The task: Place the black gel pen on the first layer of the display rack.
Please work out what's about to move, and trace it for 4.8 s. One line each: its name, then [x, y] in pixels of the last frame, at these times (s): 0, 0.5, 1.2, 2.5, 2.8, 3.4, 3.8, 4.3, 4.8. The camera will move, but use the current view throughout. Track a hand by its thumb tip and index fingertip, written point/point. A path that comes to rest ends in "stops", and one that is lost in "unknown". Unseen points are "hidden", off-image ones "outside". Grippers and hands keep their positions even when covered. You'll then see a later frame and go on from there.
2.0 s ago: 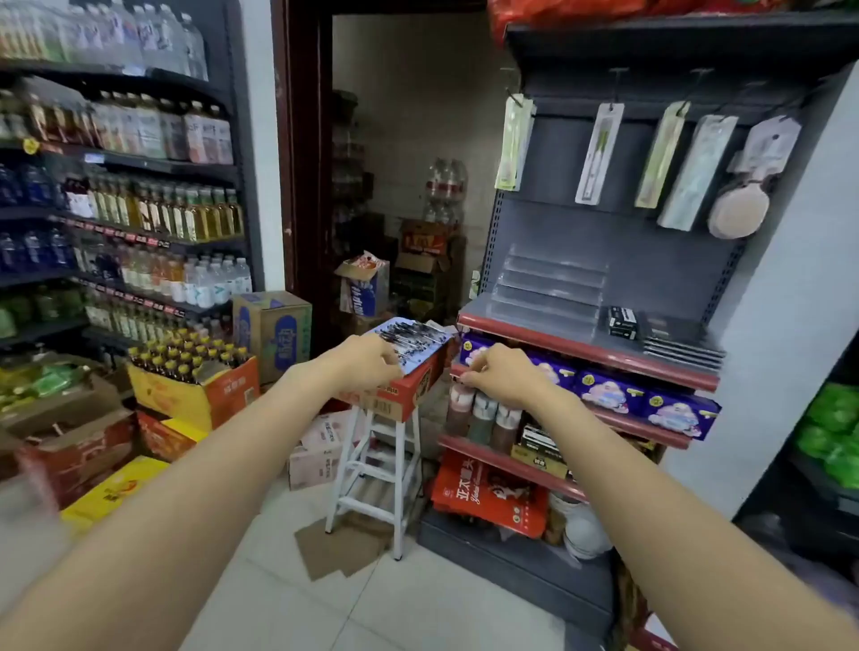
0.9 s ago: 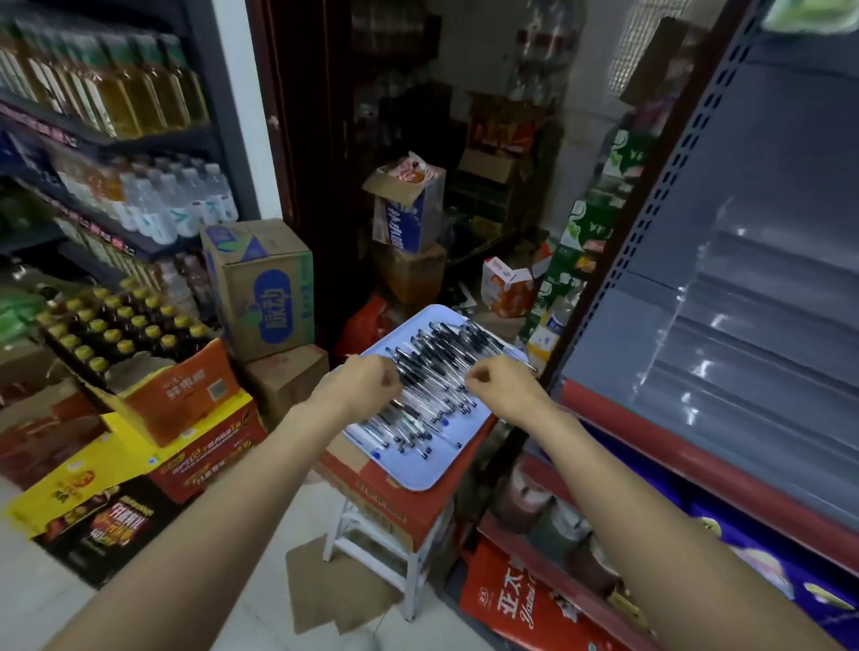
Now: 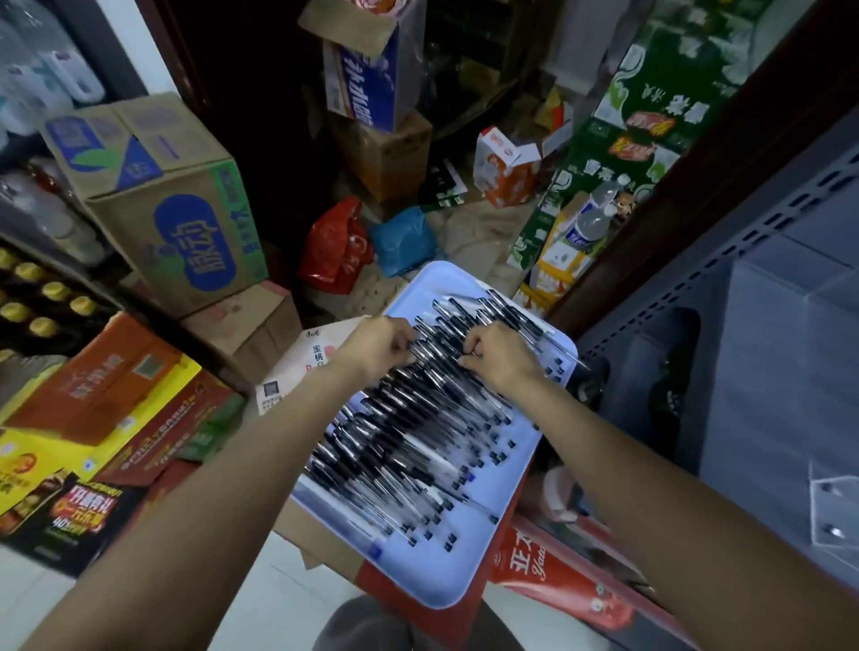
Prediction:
black gel pen: hidden [448, 342] outside outside outside outside outside stops
black gel pen: hidden [431, 339] outside outside outside outside outside outside outside
left hand: [412, 357]/[410, 352] [418, 314]/[415, 317] outside/[848, 330] outside outside outside outside outside outside
right hand: [460, 356]/[469, 352] [458, 342]/[468, 348] outside outside outside outside outside outside outside

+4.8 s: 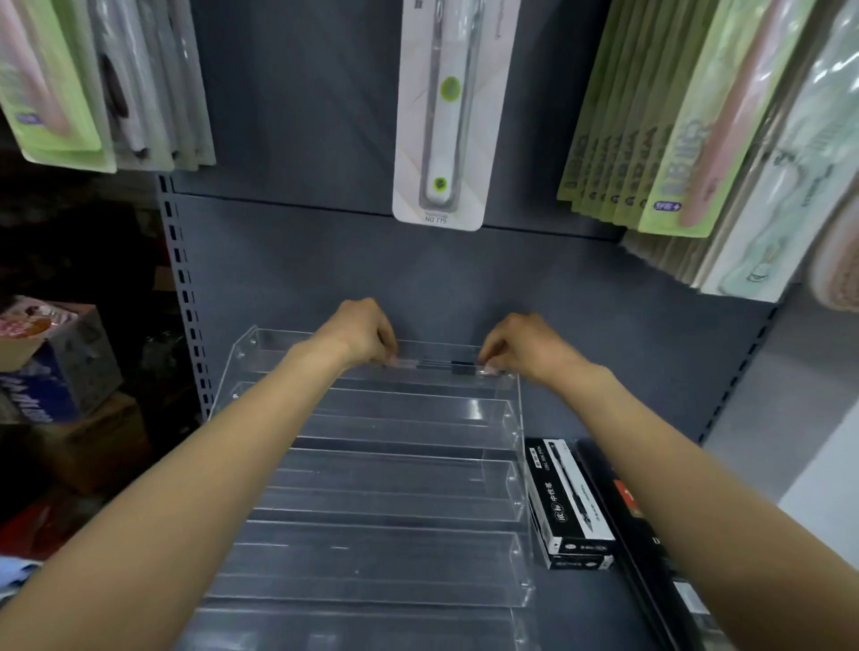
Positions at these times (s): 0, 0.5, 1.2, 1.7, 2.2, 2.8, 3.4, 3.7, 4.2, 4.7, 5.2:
black gel pen: hidden hidden hidden hidden hidden hidden outside outside [170, 451] [374, 325] [314, 346]
black gel pen: hidden hidden hidden hidden hidden hidden outside outside [133, 452] [245, 344] [229, 329]
left hand: [393, 360]/[395, 351] [390, 352]/[391, 349] [115, 577]/[136, 553] outside outside outside outside outside [149, 445]/[155, 450] [211, 353]/[226, 354] [200, 339]/[215, 332]
right hand: [488, 368]/[480, 360] [489, 363]/[483, 355] [218, 550]/[205, 534] outside outside outside outside outside [254, 426]/[240, 424] [428, 337]/[424, 326] [355, 339]/[355, 341]

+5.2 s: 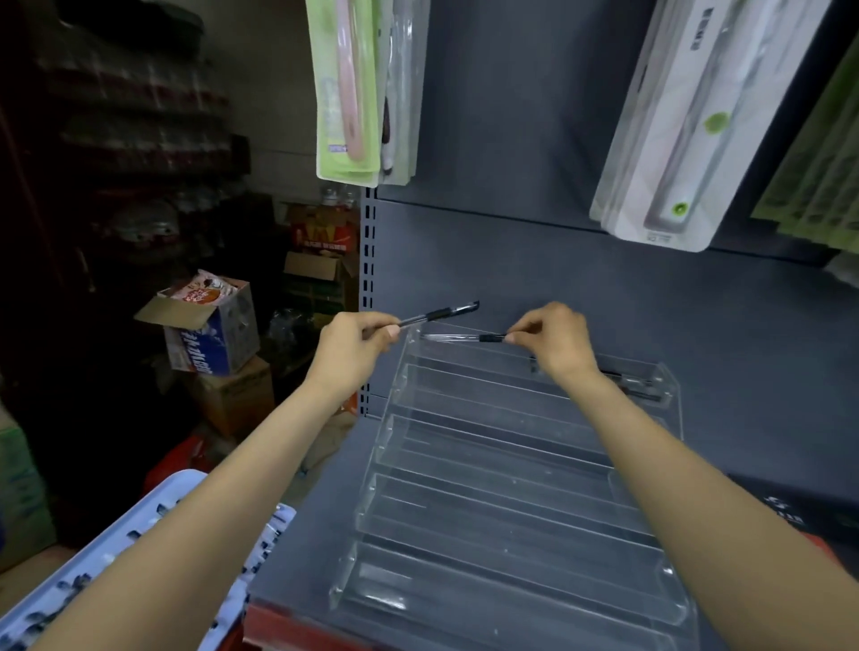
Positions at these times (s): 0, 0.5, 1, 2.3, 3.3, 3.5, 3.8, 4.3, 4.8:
black gel pen: [475, 338] [469, 344] [467, 355] stops
black gel pen: [427, 317] [438, 319] [483, 333] [466, 350] stops
black gel pen: hidden hidden hidden hidden hidden [156, 530] [138, 528] [91, 447] [236, 428]
black gel pen: hidden hidden hidden hidden hidden [175, 542] [160, 539] [143, 451] [325, 407]
left hand: [392, 322]/[399, 317] [407, 320]/[412, 313] [442, 327]/[449, 319] [242, 405]/[248, 392] [128, 533]/[149, 524] [134, 533]/[147, 530] [123, 522]/[130, 519] [129, 444]/[128, 451] [324, 427]/[321, 447]
right hand: [507, 335]/[507, 337] [508, 349]/[504, 345] [526, 341]/[524, 334] [297, 402]/[285, 401] [199, 544]/[212, 524] [199, 551]/[213, 538] [192, 541]/[201, 540] [167, 472]/[165, 478] [353, 416]/[366, 384]

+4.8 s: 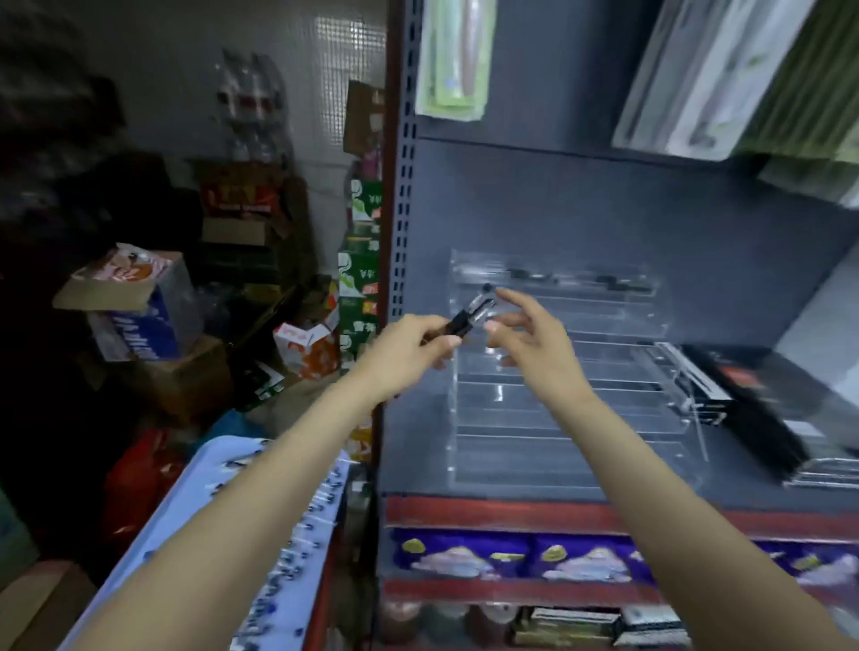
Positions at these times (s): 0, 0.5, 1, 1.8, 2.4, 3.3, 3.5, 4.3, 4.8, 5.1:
black gel pen: [463, 323] [785, 288] [690, 249] [704, 259] [704, 259] hidden hidden hidden hidden hidden
black gel pen: [456, 319] [650, 271] [605, 228] [622, 260] [631, 271] hidden hidden hidden hidden hidden
black gel pen: hidden hidden hidden hidden hidden hidden hidden hidden [231, 524] [214, 519]
left hand: [458, 337]/[462, 352] [654, 299]/[649, 298] [603, 243]/[601, 252] [607, 258]/[613, 254] [625, 269]/[618, 271] [508, 387]/[502, 390] [361, 481]/[357, 474] [184, 544]/[202, 527] [187, 523]/[195, 520] [177, 512]/[176, 512]
right hand: [489, 320]/[489, 294] [732, 292]/[740, 287] [680, 252]/[673, 250] [673, 258]/[664, 249] [669, 267]/[658, 258] [568, 397]/[544, 388] [431, 467]/[408, 461] [271, 522]/[275, 507] [280, 522]/[283, 513] [275, 515]/[280, 514]

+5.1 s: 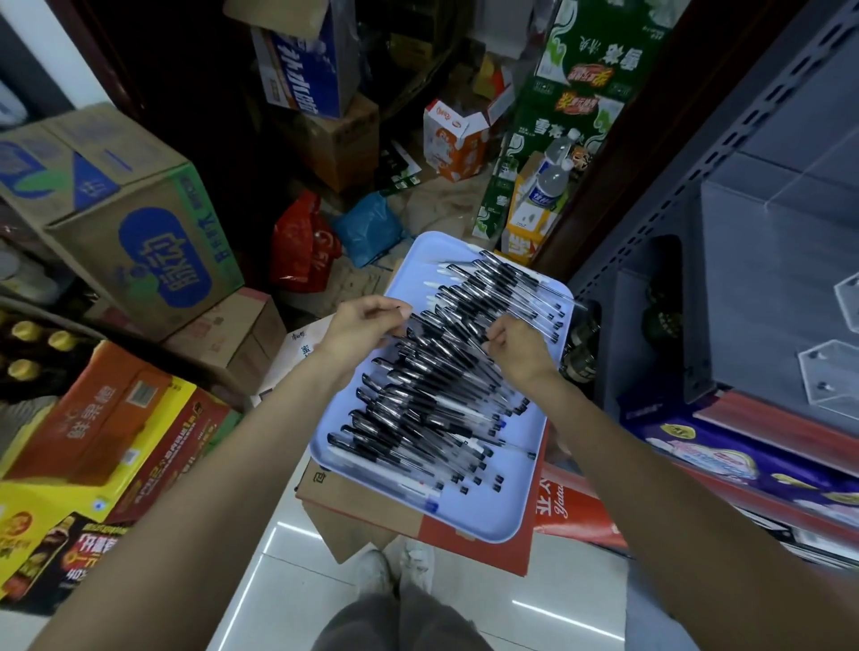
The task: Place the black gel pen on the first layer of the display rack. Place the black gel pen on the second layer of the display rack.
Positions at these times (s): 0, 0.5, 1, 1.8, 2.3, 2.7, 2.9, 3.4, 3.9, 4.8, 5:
black gel pen: [454, 332] [556, 287] outside outside outside outside outside outside outside hidden hidden
black gel pen: [444, 334] [532, 284] outside outside outside outside outside outside outside hidden hidden
left hand: [410, 309]/[411, 310] [498, 215]/[497, 219] outside outside outside outside outside outside outside [665, 203]/[669, 209] [479, 255]/[483, 263]
right hand: [490, 339]/[491, 338] [518, 264]/[523, 240] outside outside outside outside outside outside outside [810, 164]/[763, 151] [568, 233]/[541, 225]

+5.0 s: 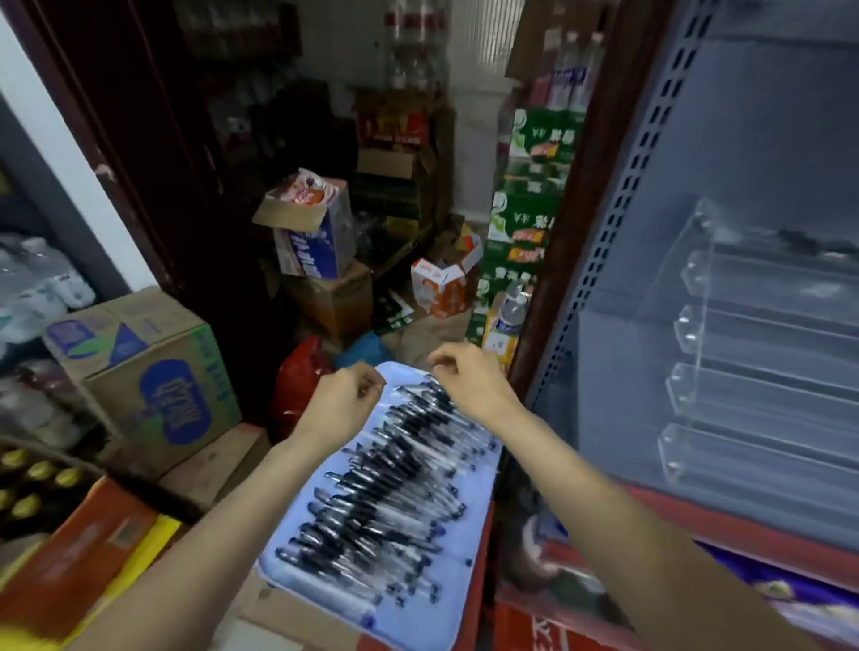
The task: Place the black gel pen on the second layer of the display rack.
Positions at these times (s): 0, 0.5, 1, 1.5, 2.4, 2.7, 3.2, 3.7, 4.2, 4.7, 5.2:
black gel pen: hidden hidden [439, 404] [428, 400] [479, 330] [698, 272] outside [806, 222] [777, 232] [813, 235] [813, 235]
black gel pen: hidden hidden [433, 407] [422, 402] [478, 331] [684, 267] [836, 246] [764, 203] [774, 203] [810, 217] [766, 236]
left hand: [377, 381]/[382, 387] [386, 411]/[406, 385] [405, 400]/[416, 395] [397, 396]/[393, 385] [489, 295]/[483, 284] [636, 325]/[635, 332] [766, 258]/[746, 259] [722, 215]/[703, 214] [727, 210]/[710, 209] [715, 217]/[679, 193] [708, 219]/[689, 201]
right hand: [439, 361]/[426, 357] [443, 419]/[459, 390] [471, 403]/[476, 399] [471, 410]/[466, 408] [473, 333]/[490, 326] [667, 276]/[701, 255] outside [846, 218]/[837, 215] [816, 230]/[809, 217] outside [823, 244]/[822, 237]

